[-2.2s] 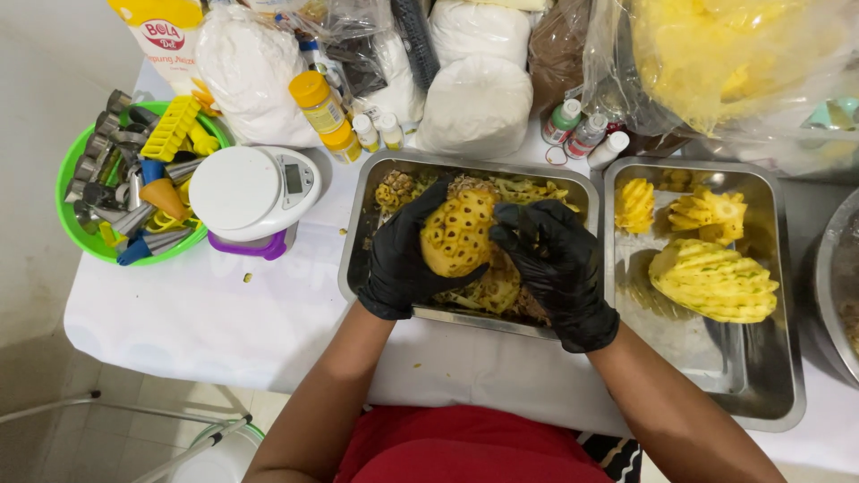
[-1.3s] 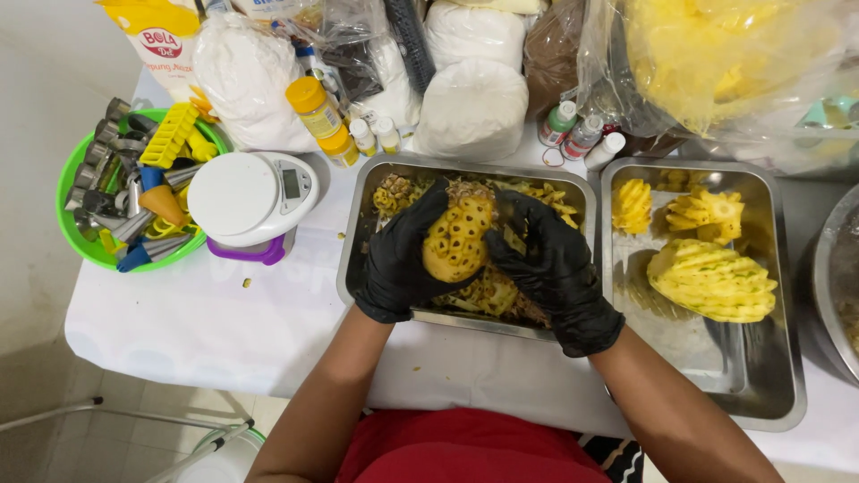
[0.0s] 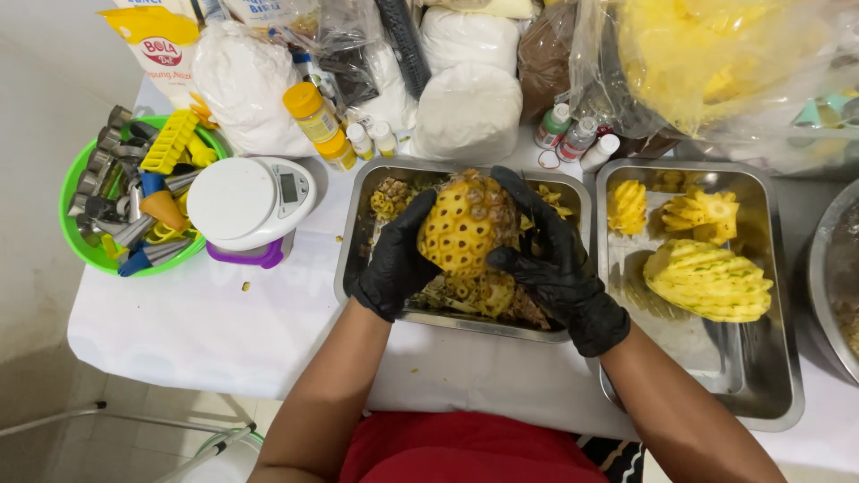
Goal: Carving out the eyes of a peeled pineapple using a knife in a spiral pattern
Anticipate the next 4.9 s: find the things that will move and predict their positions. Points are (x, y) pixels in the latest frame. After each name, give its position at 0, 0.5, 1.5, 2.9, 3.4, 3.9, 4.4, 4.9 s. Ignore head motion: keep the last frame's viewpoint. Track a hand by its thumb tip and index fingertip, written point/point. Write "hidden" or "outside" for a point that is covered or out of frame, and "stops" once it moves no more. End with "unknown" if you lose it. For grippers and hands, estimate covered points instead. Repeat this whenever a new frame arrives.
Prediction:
partly peeled pineapple with eyes: (466, 224) (447, 221) (438, 225) (426, 220) (397, 242) (402, 240) (404, 240) (401, 233)
small dark-bladed knife: hidden (483, 209) (459, 236) (483, 209) (446, 210) (441, 218) (429, 230) (403, 214)
left hand: (447, 188)/(473, 186) (415, 187)/(455, 190) (430, 190)/(447, 164) (420, 224)/(396, 172) (426, 275)/(378, 209) (410, 226)/(383, 193) (394, 217)/(365, 190) (400, 216)/(378, 191)
right hand: (486, 240)/(505, 179) (486, 242)/(501, 184) (483, 251)/(489, 199) (485, 233)/(505, 177) (463, 249)/(451, 201) (456, 251)/(458, 217) (471, 277)/(442, 240) (441, 262)/(417, 211)

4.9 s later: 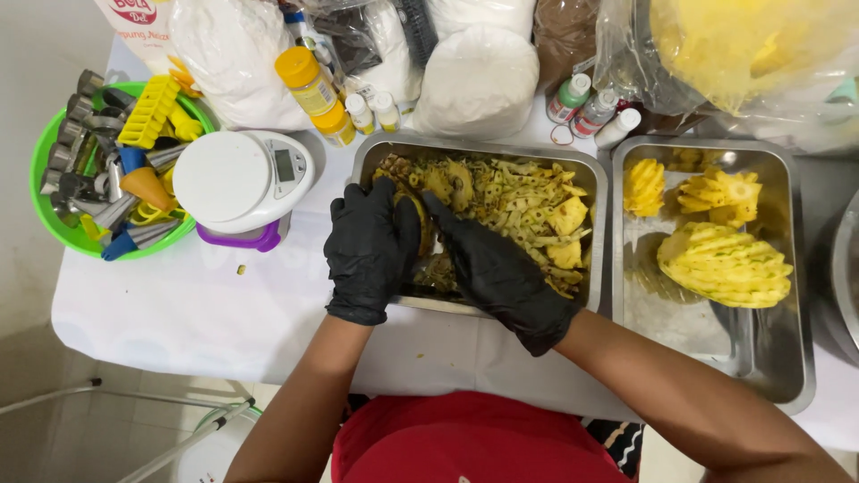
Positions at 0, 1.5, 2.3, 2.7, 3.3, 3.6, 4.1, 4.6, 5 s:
partly peeled pineapple with eyes: (411, 220) (412, 224) (412, 226) (413, 226) (416, 226) (428, 234) (458, 222) (466, 225) (467, 228)
small dark-bladed knife: (416, 201) (428, 208) (436, 223) (435, 224) (471, 206) (478, 185) (489, 183) (509, 182) (518, 183)
left hand: (409, 201)/(386, 174) (402, 212)/(395, 182) (402, 212)/(390, 175) (398, 211)/(394, 181) (438, 257)/(406, 190) (453, 265)/(416, 206) (492, 257)/(457, 187) (496, 255)/(465, 192) (496, 256)/(464, 192)
right hand: (456, 253)/(432, 199) (439, 242)/(412, 195) (464, 277)/(437, 235) (455, 275)/(430, 236) (499, 234)/(482, 191) (477, 238)/(499, 192) (481, 217)/(494, 186) (505, 218)/(518, 197) (509, 222)/(518, 198)

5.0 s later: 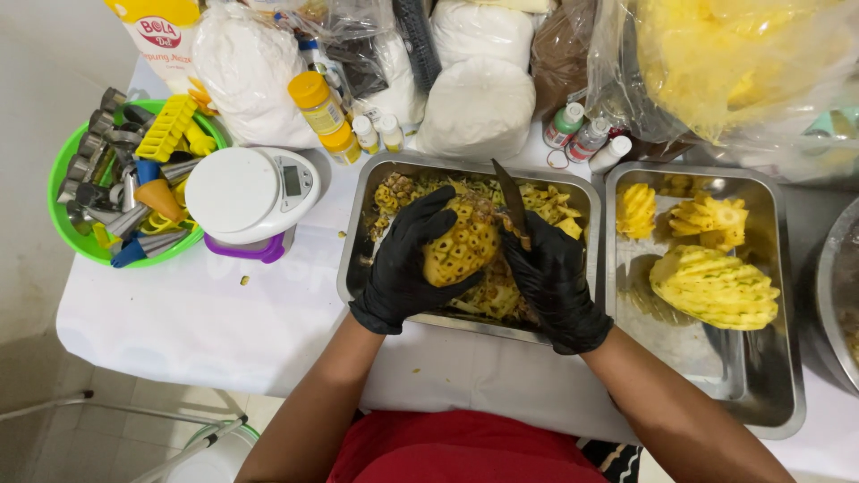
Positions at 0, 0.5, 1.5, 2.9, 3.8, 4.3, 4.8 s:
partly peeled pineapple with eyes: (462, 240) (461, 239) (459, 241) (456, 201) (468, 216) (461, 220) (455, 230)
small dark-bladed knife: (513, 201) (524, 193) (530, 205) (550, 197) (533, 187) (498, 204) (482, 231)
left hand: (489, 268)/(459, 206) (484, 271)/(452, 205) (473, 283)/(445, 202) (405, 187)/(444, 182) (432, 169)/(478, 168) (425, 183)/(473, 181) (443, 193)/(489, 197)
right hand: (504, 238)/(513, 216) (497, 233)/(510, 211) (497, 234)/(507, 207) (504, 207)/(519, 187) (506, 208)/(522, 184) (512, 214)/(526, 191) (522, 214)/(537, 189)

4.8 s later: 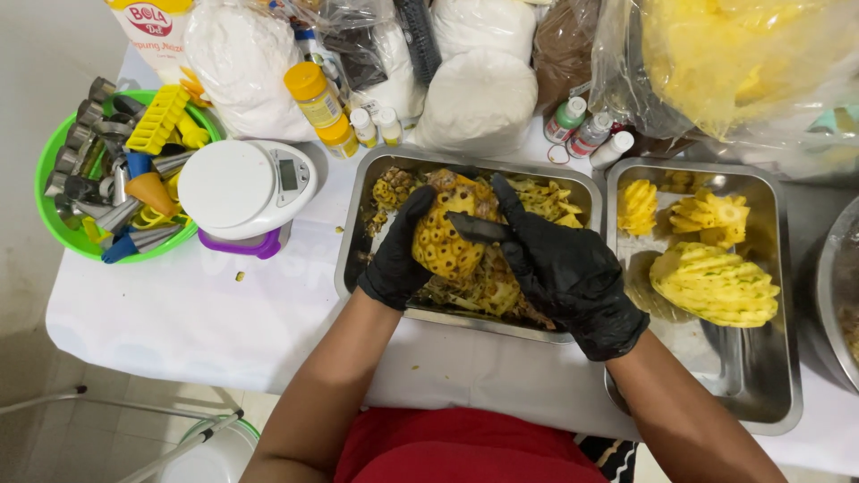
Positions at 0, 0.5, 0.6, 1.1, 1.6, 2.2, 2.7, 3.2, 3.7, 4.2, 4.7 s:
partly peeled pineapple with eyes: (454, 227) (455, 232) (456, 232) (460, 236) (458, 236) (461, 231) (461, 234) (463, 236) (458, 234) (459, 240) (464, 242)
small dark-bladed knife: (481, 228) (481, 234) (481, 234) (477, 214) (475, 220) (487, 199) (484, 204) (491, 205) (487, 208) (476, 216) (484, 207)
left hand: (442, 189)/(488, 194) (430, 196)/(468, 180) (436, 194)/(473, 178) (440, 211)/(445, 188) (456, 202)/(446, 165) (463, 201)/(438, 157) (462, 206)/(442, 165) (459, 216)/(436, 171) (447, 210)/(456, 172) (449, 203)/(473, 183) (462, 219)/(450, 175)
right hand: (521, 211)/(537, 186) (513, 221)/(529, 193) (512, 222)/(528, 194) (502, 217)/(517, 188) (504, 224)/(520, 193) (491, 219)/(506, 175) (477, 226)/(496, 196) (497, 220)/(511, 190) (516, 231)/(505, 210) (513, 247)/(507, 221) (505, 254)/(503, 220)

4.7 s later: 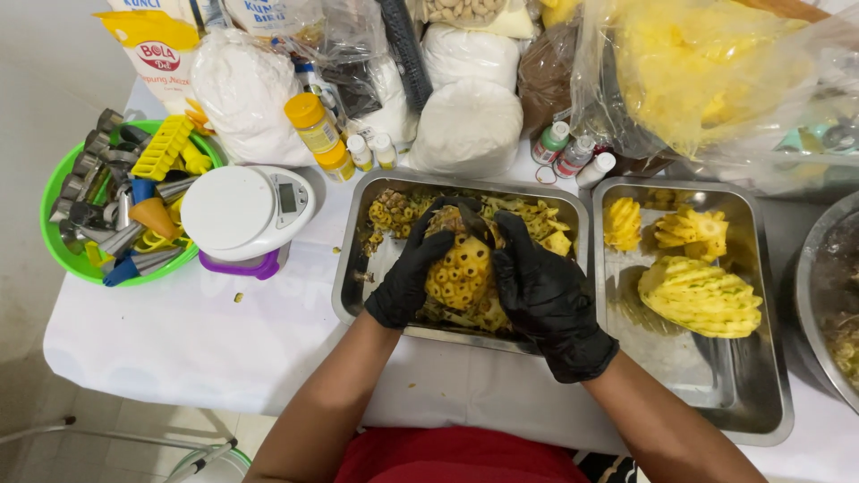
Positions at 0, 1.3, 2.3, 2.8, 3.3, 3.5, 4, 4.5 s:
partly peeled pineapple with eyes: (459, 260) (462, 264) (456, 264) (464, 262) (456, 253) (454, 258) (443, 269) (453, 279)
small dark-bladed knife: (476, 225) (501, 234) (472, 235) (499, 225) (497, 228) (483, 238) (480, 262) (467, 251)
left hand: (456, 238)/(444, 197) (460, 235)/(465, 198) (424, 234)/(446, 221) (442, 230)/(473, 207) (432, 217)/(476, 216) (437, 218)/(479, 222) (431, 224)/(482, 230) (443, 237)/(491, 247)
right hand: (498, 270)/(495, 238) (495, 246)/(499, 203) (494, 271)/(496, 217) (489, 259)/(496, 207) (494, 259)/(505, 207) (492, 265)/(504, 215) (499, 271)/(498, 224) (494, 270)/(497, 220)

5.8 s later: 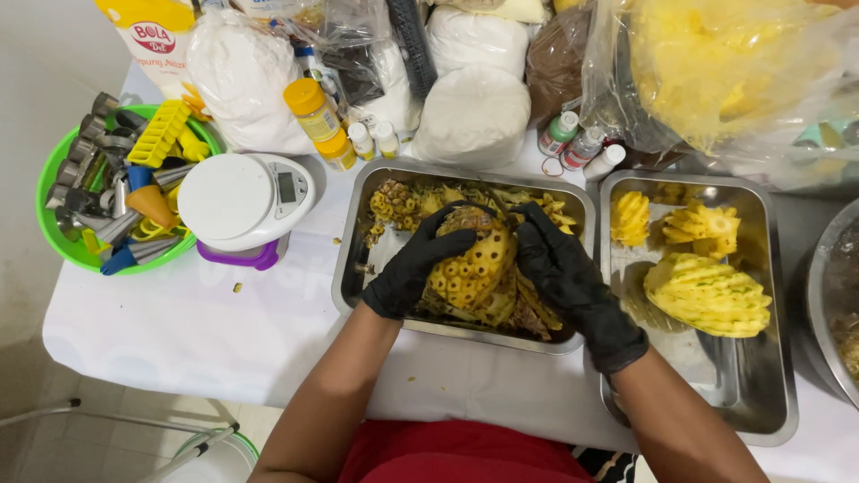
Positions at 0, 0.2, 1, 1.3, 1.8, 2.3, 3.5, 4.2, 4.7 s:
partly peeled pineapple with eyes: (471, 258) (452, 262) (450, 228) (442, 218) (442, 216) (447, 222) (450, 227) (455, 233) (400, 251)
small dark-bladed knife: (502, 209) (534, 188) (514, 188) (458, 262) (449, 268) (447, 276) (502, 198) (515, 187) (483, 190)
left hand: (476, 241)/(477, 206) (442, 228)/(478, 212) (405, 212)/(449, 208) (409, 203)/(461, 200) (409, 192)/(472, 192) (404, 195)/(459, 189) (397, 184)/(443, 178) (465, 250)/(426, 174) (429, 296)/(370, 209)
right hand: (527, 240)/(522, 209) (565, 244)/(551, 198) (524, 233)/(520, 184) (466, 283)/(475, 232) (466, 281)/(479, 228) (478, 277)/(484, 225) (517, 231)/(503, 190) (526, 235)/(527, 211) (525, 237)/(505, 217)

